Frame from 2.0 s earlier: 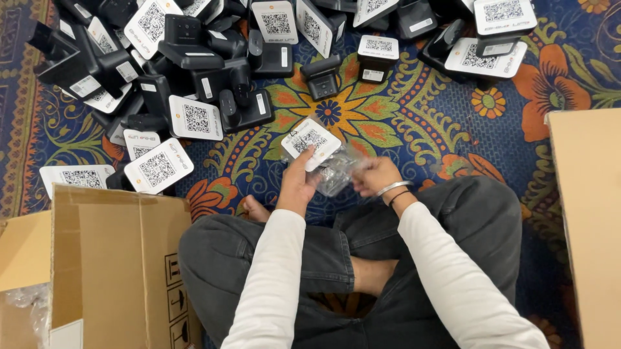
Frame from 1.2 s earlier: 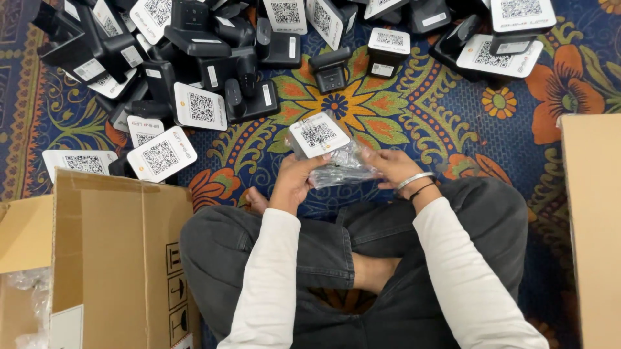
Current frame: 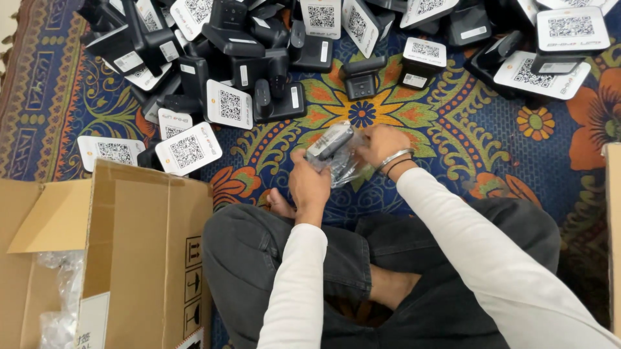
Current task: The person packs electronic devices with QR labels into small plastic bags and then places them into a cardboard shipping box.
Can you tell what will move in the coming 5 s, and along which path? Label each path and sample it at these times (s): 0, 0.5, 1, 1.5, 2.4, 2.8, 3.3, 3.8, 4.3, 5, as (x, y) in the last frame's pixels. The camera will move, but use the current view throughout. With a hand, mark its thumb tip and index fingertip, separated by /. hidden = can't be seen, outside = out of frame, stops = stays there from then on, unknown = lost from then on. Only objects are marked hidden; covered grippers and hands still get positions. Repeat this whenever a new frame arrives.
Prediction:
QR-label device in clear plastic bag: (335, 150) (332, 148) (471, 153) outside outside outside hidden hidden hidden hidden
clear plastic bag: hidden hidden hidden hidden hidden hidden hidden hidden (86, 276) (16, 224)
left hand: (331, 165)/(309, 155) (319, 160)/(311, 148) (428, 175)/(451, 159) outside outside outside (369, 126)/(364, 115) (2, 264)/(11, 248) (86, 276)/(68, 273) outside
right hand: (357, 151)/(365, 135) (350, 145)/(345, 129) (485, 151)/(466, 148) outside outside outside (421, 135)/(429, 122) (124, 211)/(126, 196) (116, 267)/(110, 255) (68, 160)/(68, 161)

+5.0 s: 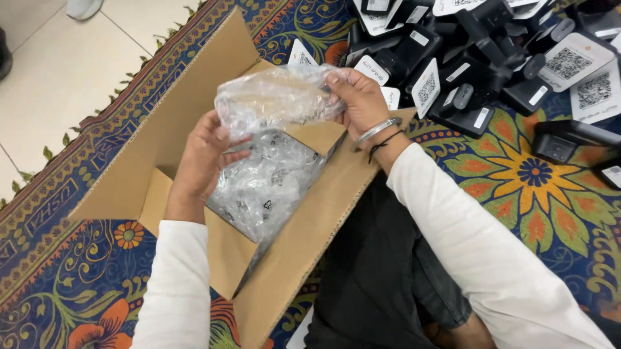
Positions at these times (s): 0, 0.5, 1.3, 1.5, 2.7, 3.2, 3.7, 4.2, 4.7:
black device with white QR label: (565, 142) (565, 142) (565, 142) (565, 142) (565, 142) (544, 172) outside (524, 244) (533, 229)
clear plastic bag: (279, 99) (503, 112) (504, 228) (516, 235) (500, 190) (508, 227) (532, 216) (496, 208) (526, 207)
left hand: (227, 123)/(229, 112) (490, 119)/(463, 65) (494, 195)/(491, 202) (501, 193)/(500, 201) (483, 178)/(488, 164) (514, 225)/(514, 204) (521, 193)/(521, 182) (507, 196)/(506, 200) (528, 242)/(530, 231)
right hand: (333, 76)/(328, 77) (554, 139)/(550, 128) (538, 270)/(581, 236) (544, 262)/(543, 250) (569, 218)/(553, 220) (561, 164)/(551, 173) outside/(614, 248) (544, 267)/(534, 244) (543, 255)/(530, 244)

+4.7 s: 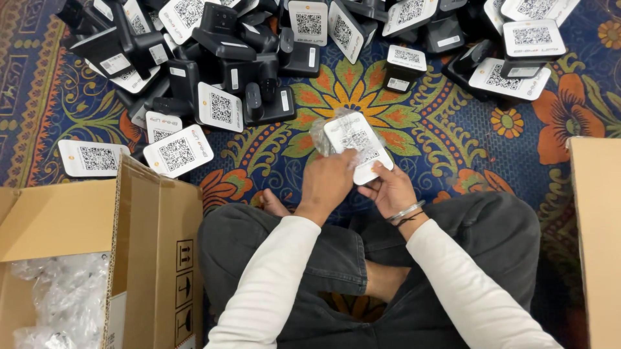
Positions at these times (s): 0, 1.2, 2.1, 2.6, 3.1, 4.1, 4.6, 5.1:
black device with white QR label: (357, 147) (341, 145) (348, 144) (360, 146) (348, 143) (323, 145) (330, 150) (354, 166)
clear plastic bag: (336, 134) (344, 149) (353, 142) (366, 146) (356, 156) (337, 157) (342, 155) (356, 163)
left hand: (354, 163)/(352, 152) (299, 122)/(304, 122) (377, 171)/(378, 167) (393, 183)/(391, 179) (327, 132)/(326, 140) (325, 149)/(327, 147) (331, 158)/(331, 156) (340, 174)/(338, 148)
right hand: (378, 163)/(369, 158) (366, 168)/(362, 151) (370, 167)/(364, 161) (369, 165)/(362, 157) (373, 168)/(357, 152) (380, 164)/(380, 165) (385, 155)/(384, 151) (405, 158)/(393, 138)

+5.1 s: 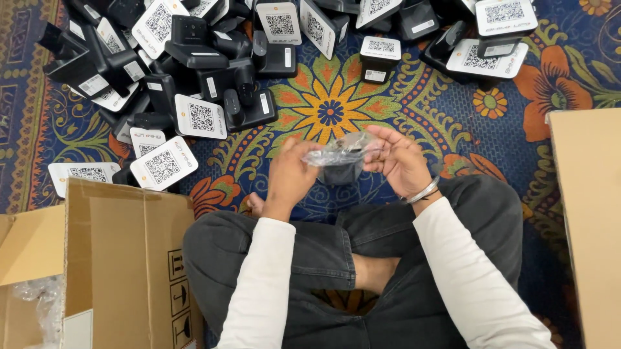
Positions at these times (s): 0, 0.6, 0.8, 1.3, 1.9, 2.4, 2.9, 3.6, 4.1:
black device with white QR label: (339, 161) (336, 175) (338, 183) (331, 165) (332, 146) (334, 160) (334, 162) (351, 136) (558, 134)
clear plastic bag: (340, 157) (337, 169) (336, 176) (332, 161) (333, 138) (334, 156) (335, 162) (351, 138) (547, 133)
left hand: (324, 170)/(320, 144) (319, 154)/(319, 148) (338, 164)/(327, 156) (305, 167)/(309, 162) (309, 127)/(288, 118) (320, 127)/(320, 118) (329, 146)/(309, 151) (336, 146)/(336, 133) (512, 176)/(535, 173)
right hand: (389, 148)/(375, 128) (364, 157)/(364, 154) (359, 150)/(359, 150) (355, 163)/(349, 159) (367, 144)/(369, 134) (356, 131)/(358, 127) (346, 150)/(364, 153) (368, 152)/(369, 133) (572, 152)/(548, 133)

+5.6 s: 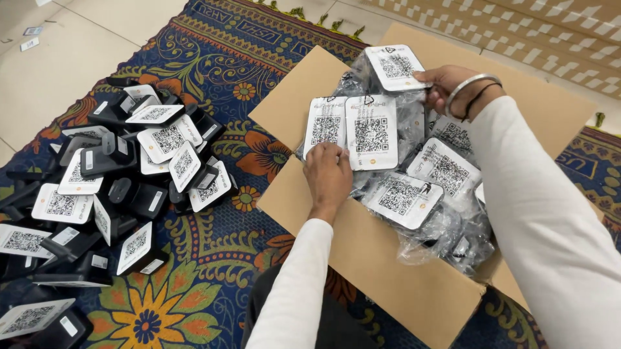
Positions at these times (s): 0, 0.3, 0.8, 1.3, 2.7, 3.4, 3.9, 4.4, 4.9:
black device with white QR label: (396, 68) (387, 74) (391, 78) (390, 89) hidden hidden hidden hidden hidden
clear plastic bag: (391, 71) (384, 77) (388, 81) (392, 92) hidden hidden hidden hidden hidden
left hand: (345, 154)/(340, 156) (342, 163)/(336, 167) (358, 169)/(341, 146) (308, 190)/(289, 168) outside outside outside outside outside
right hand: (416, 76)/(421, 88) (402, 78)/(411, 91) (390, 94)/(401, 82) (332, 96)/(333, 88) outside outside outside outside (193, 304)/(196, 306)

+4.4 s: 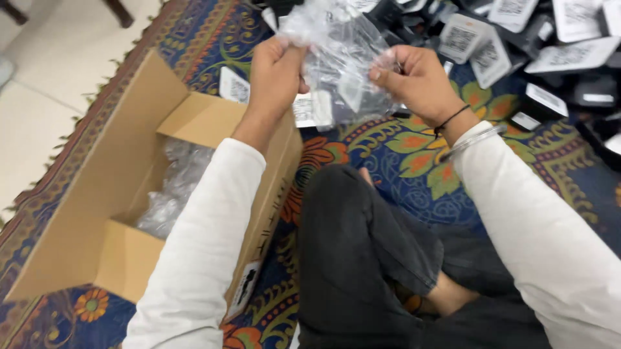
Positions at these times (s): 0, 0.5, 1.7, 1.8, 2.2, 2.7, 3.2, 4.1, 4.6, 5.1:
black device with white QR label: (540, 107) (540, 107) (540, 107) (540, 107) (540, 107) (551, 125) (530, 152) (513, 173) (486, 190) (504, 185)
clear plastic bag: (338, 60) (463, 185) (492, 176) (487, 181) (490, 180) (474, 159) (463, 152) (457, 160) (486, 157) (524, 145)
left hand: (303, 44)/(313, 51) (432, 139)/(437, 142) (459, 177)/(459, 168) (457, 178)/(460, 172) (475, 167)/(489, 157) (461, 143)/(460, 132) (448, 142)/(445, 136) (453, 144)/(445, 143) (479, 155)/(481, 158) (496, 185)/(507, 179)
right hand: (371, 74)/(373, 75) (517, 189)/(515, 192) (530, 190)/(543, 201) (534, 188)/(570, 174) (496, 198)/(505, 197) (537, 139)/(583, 119) (511, 166)/(527, 158) (513, 187)/(514, 178) (491, 202)/(489, 186) (510, 193)/(514, 187)

